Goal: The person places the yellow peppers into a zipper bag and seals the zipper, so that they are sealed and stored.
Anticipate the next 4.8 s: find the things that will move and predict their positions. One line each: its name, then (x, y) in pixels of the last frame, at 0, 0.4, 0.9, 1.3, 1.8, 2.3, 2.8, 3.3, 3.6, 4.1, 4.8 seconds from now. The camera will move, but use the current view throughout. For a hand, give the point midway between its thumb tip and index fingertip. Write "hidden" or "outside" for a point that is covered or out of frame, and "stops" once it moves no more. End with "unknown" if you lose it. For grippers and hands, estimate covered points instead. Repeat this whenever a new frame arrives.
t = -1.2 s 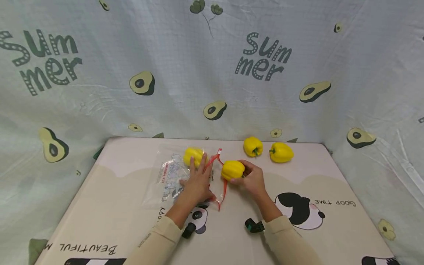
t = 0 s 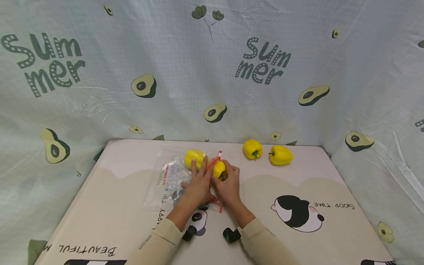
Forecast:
yellow bell pepper: (219, 170) (218, 168) (212, 164) (208, 163) (204, 160) (201, 159) stops
right hand: (215, 168) (216, 172) (212, 169) (211, 167) (208, 168) (207, 165) (206, 164) (219, 160) (230, 157) (250, 148) (256, 145)

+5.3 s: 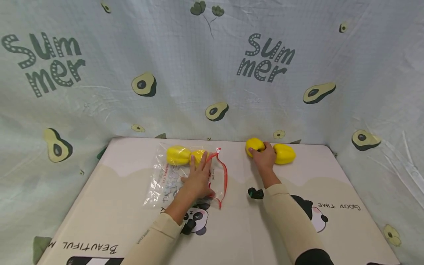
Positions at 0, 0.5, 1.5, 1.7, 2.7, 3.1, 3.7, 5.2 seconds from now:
yellow bell pepper: (255, 147) (253, 150) (245, 156) (244, 157) (238, 165) (234, 170) (227, 174) (212, 176)
right hand: (255, 145) (254, 147) (247, 154) (245, 155) (240, 162) (235, 166) (228, 169) (211, 171)

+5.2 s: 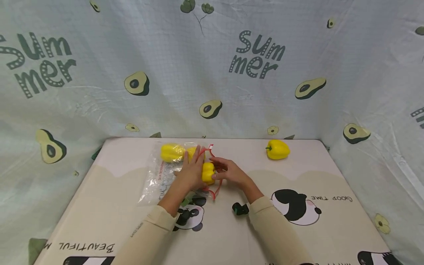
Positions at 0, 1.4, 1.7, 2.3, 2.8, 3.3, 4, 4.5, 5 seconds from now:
yellow bell pepper: (207, 173) (199, 174) stops
right hand: (206, 169) (199, 172) (198, 172) (195, 172) (192, 173) (216, 161) (247, 149) (272, 145) (286, 145)

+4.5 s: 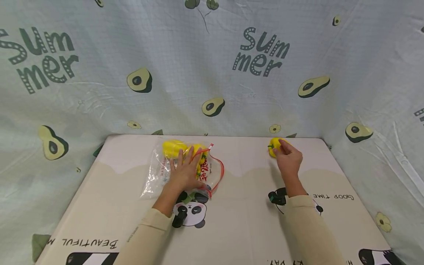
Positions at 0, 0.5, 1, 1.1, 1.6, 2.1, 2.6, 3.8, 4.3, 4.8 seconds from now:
yellow bell pepper: (278, 147) (278, 147) (278, 146) (276, 145) (274, 146) (269, 150) (264, 152) (245, 160) (237, 165) (226, 169)
right hand: (274, 144) (288, 144) (281, 146) (280, 146) (278, 149) (274, 151) (269, 152) (250, 160) (241, 164) (229, 166)

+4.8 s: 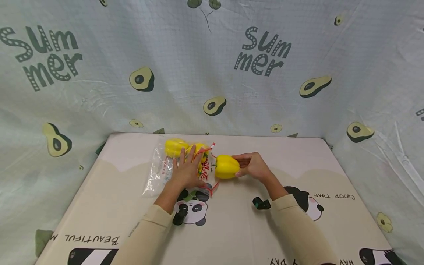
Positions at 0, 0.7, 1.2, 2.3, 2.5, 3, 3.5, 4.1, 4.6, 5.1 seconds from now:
yellow bell pepper: (227, 167) (213, 170) (212, 171) (208, 171) (207, 171) (207, 170) (205, 171) (203, 169) stops
right hand: (230, 165) (216, 167) (214, 167) (210, 169) (209, 169) (209, 169) (209, 170) (206, 167) stops

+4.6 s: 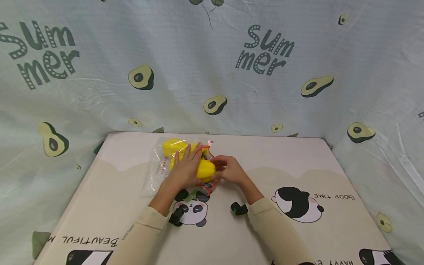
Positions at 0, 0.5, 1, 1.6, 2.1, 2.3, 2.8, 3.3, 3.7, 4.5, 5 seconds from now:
yellow bell pepper: (204, 170) (203, 170) (200, 170) (198, 170) hidden hidden hidden (193, 165) stops
right hand: (207, 169) (206, 168) (204, 167) (199, 167) (196, 167) (196, 167) (215, 147) (212, 138) (210, 137) stops

